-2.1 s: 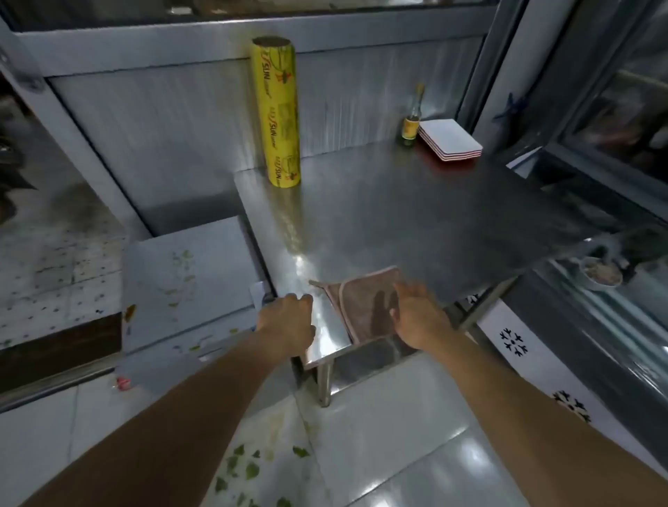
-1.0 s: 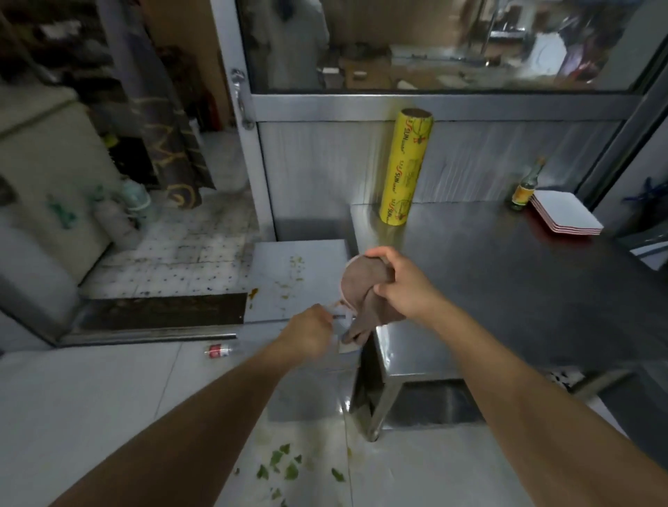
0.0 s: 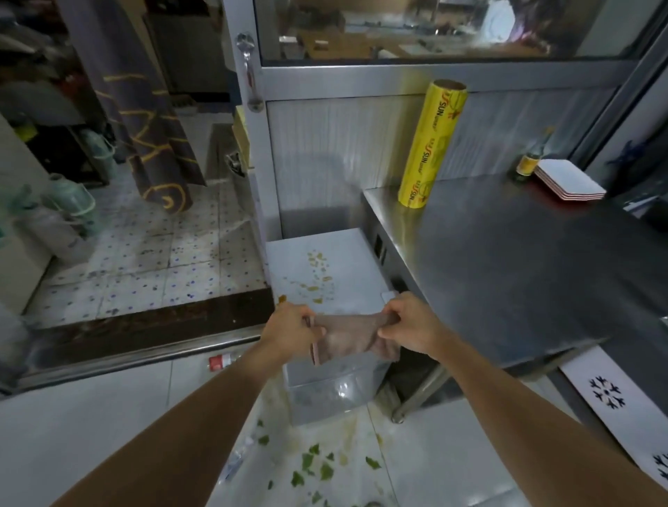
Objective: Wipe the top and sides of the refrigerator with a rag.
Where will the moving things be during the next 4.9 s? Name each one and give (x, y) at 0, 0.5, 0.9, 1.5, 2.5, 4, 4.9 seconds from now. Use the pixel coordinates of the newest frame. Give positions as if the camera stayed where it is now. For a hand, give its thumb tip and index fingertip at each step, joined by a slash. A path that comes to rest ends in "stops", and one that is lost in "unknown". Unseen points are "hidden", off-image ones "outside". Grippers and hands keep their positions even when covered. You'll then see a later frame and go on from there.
brown cloth rag: (351, 336) (369, 291) (364, 286) (324, 262) (286, 275) (348, 319) (303, 326)
left hand: (323, 330)/(314, 330) (351, 294)/(346, 287) (338, 286)/(338, 272) (286, 271)/(293, 256) (263, 283)/(271, 262) (295, 322)/(305, 303) (267, 328)/(277, 303)
right hand: (382, 329)/(380, 324) (394, 274)/(388, 264) (367, 278)/(375, 260) (321, 266)/(322, 246) (287, 290)/(284, 273) (344, 336)/(351, 312) (315, 347)/(302, 321)

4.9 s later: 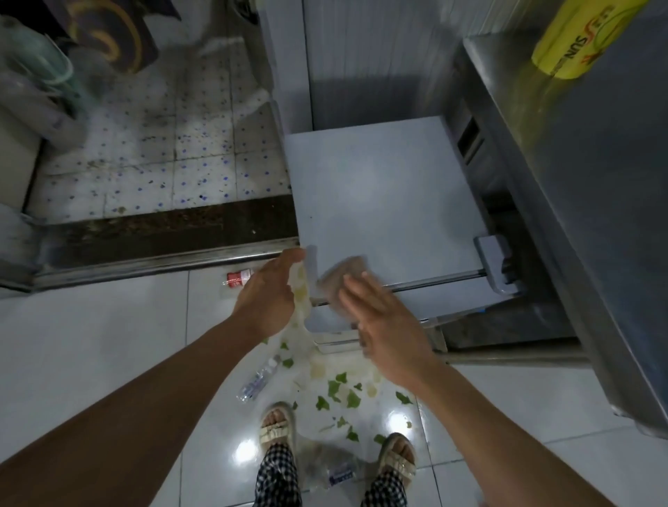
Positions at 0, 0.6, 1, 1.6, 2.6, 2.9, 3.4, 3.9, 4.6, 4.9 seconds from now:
brown cloth rag: (342, 284) (359, 261) (396, 259) (402, 166) (491, 233) (468, 227) (463, 223) (440, 249) (472, 211) (463, 211)
left hand: (285, 286)/(302, 246) (274, 274)/(288, 236) (319, 258)/(327, 231) (365, 153)/(397, 127) (441, 184)/(439, 187) (432, 204)/(433, 207) (423, 205)/(421, 203) (382, 222)/(398, 193) (378, 183)/(386, 157) (377, 177)/(377, 153)
right hand: (360, 322)/(342, 281) (372, 291)/(353, 246) (422, 275)/(403, 252) (472, 160)/(490, 118) (556, 174)/(542, 202) (515, 197)/(522, 199) (511, 226)/(520, 196) (411, 282)/(427, 238) (433, 209)/(458, 192) (438, 215)/(448, 186)

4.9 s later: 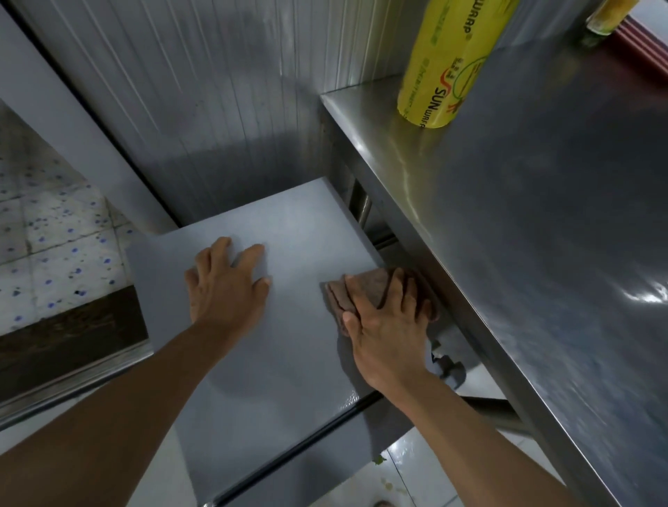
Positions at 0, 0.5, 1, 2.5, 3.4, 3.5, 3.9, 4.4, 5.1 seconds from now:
brown cloth rag: (374, 297) (328, 217) (321, 202) (310, 191) (162, 250) (163, 254) (151, 254) (166, 335) (241, 275)
left hand: (264, 275)/(258, 243) (264, 269)/(259, 241) (247, 263)/(232, 231) (200, 297)/(172, 260) (180, 338)/(141, 300) (176, 352)/(142, 315) (158, 369)/(128, 332) (136, 392)/(114, 353) (206, 368)/(180, 318)
right hand: (347, 309)/(350, 270) (304, 231)/(306, 199) (301, 214)/(300, 183) (301, 210)/(295, 179) (146, 283)/(133, 235) (164, 276)/(140, 233) (133, 276)/(120, 242) (156, 362)/(144, 320) (237, 295)/(221, 257)

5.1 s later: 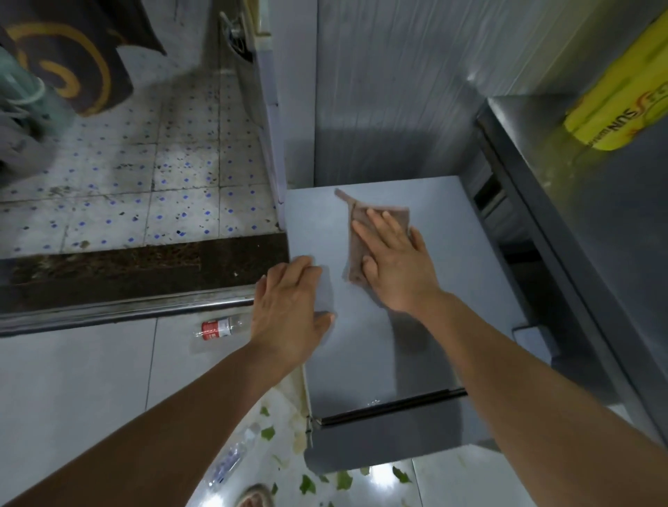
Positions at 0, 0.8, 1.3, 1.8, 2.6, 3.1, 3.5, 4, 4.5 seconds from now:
brown cloth rag: (374, 238) (473, 284) (497, 283) (446, 326) (430, 335) (319, 295) (326, 383) (494, 312) (539, 373)
left hand: (334, 306)/(321, 258) (392, 297)/(393, 258) (396, 299)/(404, 261) (349, 345)/(351, 299) (327, 390)/(317, 340) (263, 407)/(272, 364) (271, 415)/(285, 363) (365, 389)/(376, 349) (367, 389)/(371, 356)
right hand: (367, 255)/(360, 218) (455, 301)/(469, 261) (471, 301)/(508, 262) (410, 355)/(428, 302) (420, 362)/(420, 308) (288, 323)/(298, 267) (307, 413)/(312, 352) (471, 326)/(496, 290) (508, 404)/(538, 358)

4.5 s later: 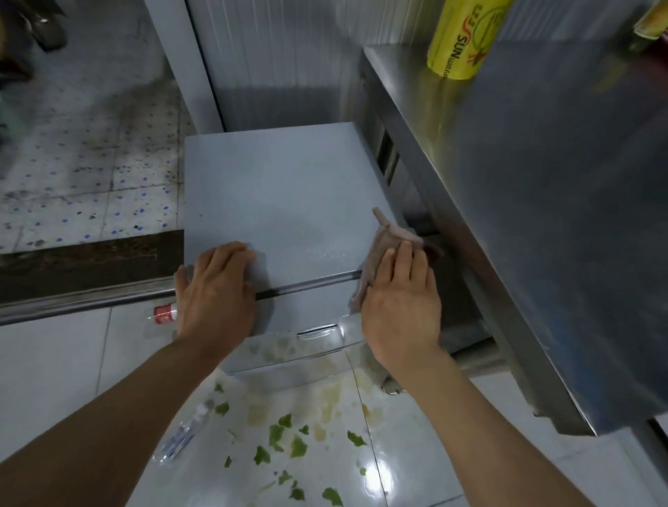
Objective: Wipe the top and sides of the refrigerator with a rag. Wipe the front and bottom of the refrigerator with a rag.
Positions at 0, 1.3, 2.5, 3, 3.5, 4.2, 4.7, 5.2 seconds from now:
brown cloth rag: (392, 256) (358, 300) (368, 300) (406, 309) (405, 307) (343, 336) (325, 335) (283, 339)
left hand: (243, 284)/(250, 259) (181, 327)/(204, 316) (189, 359)/(187, 340) (234, 344)/(232, 317) (237, 343)/(232, 318) (216, 343)/(219, 320) (182, 359)/(185, 338) (167, 357)/(171, 348)
right hand: (365, 284)/(395, 246) (355, 319)/(354, 286) (361, 322)/(372, 287) (378, 321)/(409, 302) (381, 317)/(416, 304) (316, 343)/(334, 331) (308, 333)/(311, 331) (265, 345)/(268, 333)

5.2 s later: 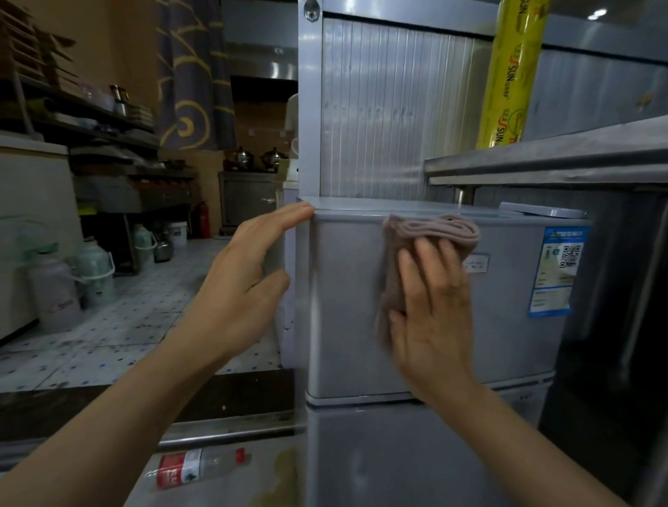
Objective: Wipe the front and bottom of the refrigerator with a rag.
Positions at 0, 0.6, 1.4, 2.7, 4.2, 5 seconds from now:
brown cloth rag: (424, 263) (328, 288) (383, 303) (540, 365) (386, 389) (322, 274)
left hand: (278, 271)/(313, 202) (260, 302)/(271, 241) (320, 324)/(313, 279) (323, 365)/(310, 326) (294, 395)/(304, 346) (235, 409)/(240, 374)
right hand: (392, 297)/(408, 246) (314, 341)/(300, 278) (358, 343)/(362, 282) (514, 377)/(558, 346) (369, 413)/(370, 386) (308, 323)/(303, 278)

